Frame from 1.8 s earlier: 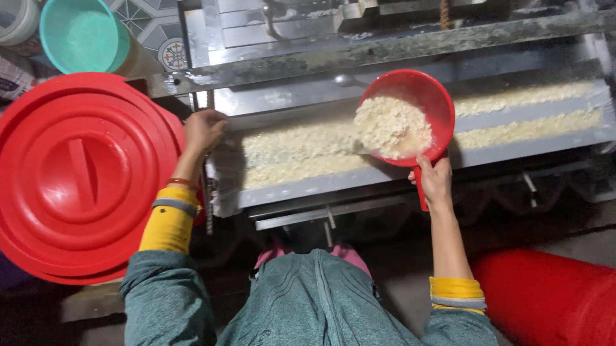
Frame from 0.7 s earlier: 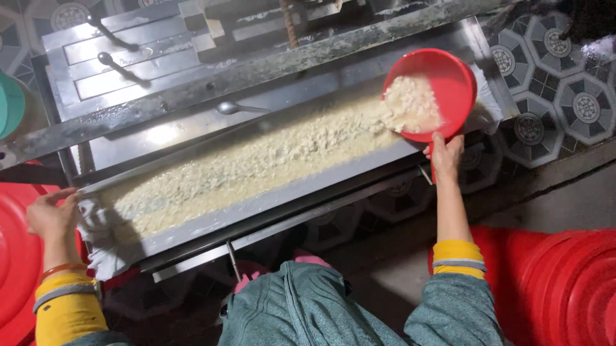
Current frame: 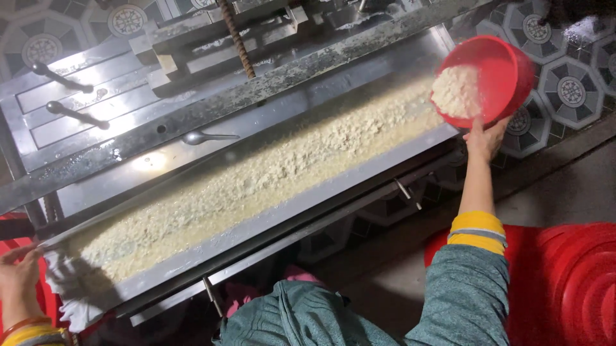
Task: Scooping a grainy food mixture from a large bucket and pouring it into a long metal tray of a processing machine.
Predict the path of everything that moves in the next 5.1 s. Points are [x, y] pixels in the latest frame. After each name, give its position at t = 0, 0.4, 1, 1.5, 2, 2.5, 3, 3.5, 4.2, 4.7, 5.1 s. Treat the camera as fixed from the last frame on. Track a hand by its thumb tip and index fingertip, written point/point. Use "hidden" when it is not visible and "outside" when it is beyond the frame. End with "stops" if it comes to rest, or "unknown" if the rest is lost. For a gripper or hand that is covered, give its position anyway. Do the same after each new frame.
red plastic scoop with handle: [482, 83] [488, 90] [420, 112] [341, 139] [266, 166] [174, 202] [105, 234] [179, 190] [382, 116] [466, 97] [476, 67]
left hand: [43, 240]/[38, 239] [46, 238]/[40, 237] [47, 231]/[45, 230] [50, 231]/[50, 229] [64, 229]/[59, 221] [60, 225]/[62, 221] [65, 226]/[70, 221] [62, 224]/[64, 222] [45, 232]/[46, 228] [41, 241]/[40, 233] [46, 231]/[44, 231]
right hand: [479, 118]/[514, 113] [489, 127]/[513, 126] [430, 153]/[438, 146] [357, 180]/[366, 169] [286, 203]/[295, 190] [198, 236]/[206, 205] [126, 269]/[138, 229] [191, 243]/[202, 230] [383, 160]/[414, 144] [464, 136]/[509, 113] [477, 108]/[509, 66]

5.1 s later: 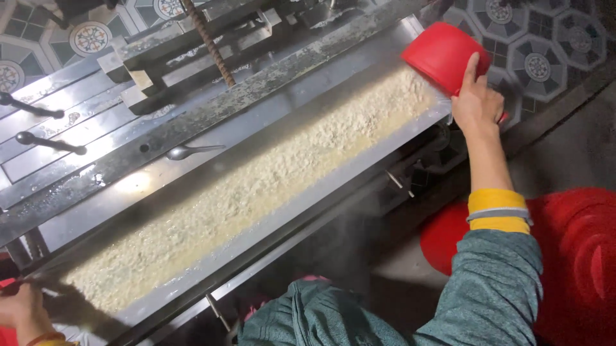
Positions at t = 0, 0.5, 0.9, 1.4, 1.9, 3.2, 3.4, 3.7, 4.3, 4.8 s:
red plastic scoop with handle: [446, 58] [384, 90] [354, 116] [283, 168] [225, 195] [417, 109] [404, 106] [336, 133] [204, 194] [191, 222]
left hand: [23, 275]/[20, 275] [25, 277]/[23, 276] [32, 275]/[33, 272] [34, 271]/[35, 269] [36, 272]/[39, 265] [31, 279]/[27, 273] [33, 277]/[29, 271] [27, 240]/[18, 242] [38, 262]/[32, 268] [57, 254]/[56, 248]
right hand: [451, 97]/[476, 54] [396, 117]/[414, 75] [370, 136]/[385, 97] [295, 188]/[316, 146] [238, 221]/[261, 178] [428, 142]/[452, 103] [416, 142]/[442, 100] [347, 190]/[350, 176] [255, 267]/[263, 218] [213, 269]/[215, 238]

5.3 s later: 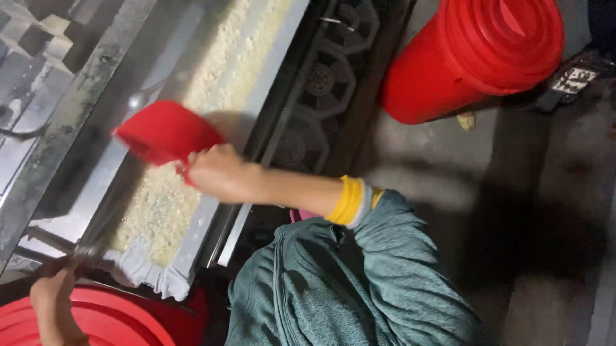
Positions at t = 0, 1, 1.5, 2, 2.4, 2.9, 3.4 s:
red plastic scoop with handle: [171, 136] [157, 141] [127, 195] [92, 227] [95, 244] [91, 179] outside
left hand: [81, 255]/[71, 271] [85, 255]/[81, 261] [89, 261]/[87, 256] [90, 263]/[85, 253] [93, 261]/[91, 251] [91, 274]/[74, 272] [124, 256]/[125, 257]
right hand: [195, 174]/[190, 165] [203, 166]/[199, 157] [197, 210]/[169, 196] [171, 210]/[150, 212] [160, 210]/[150, 218] [184, 142]/[145, 152] [86, 7]/outside

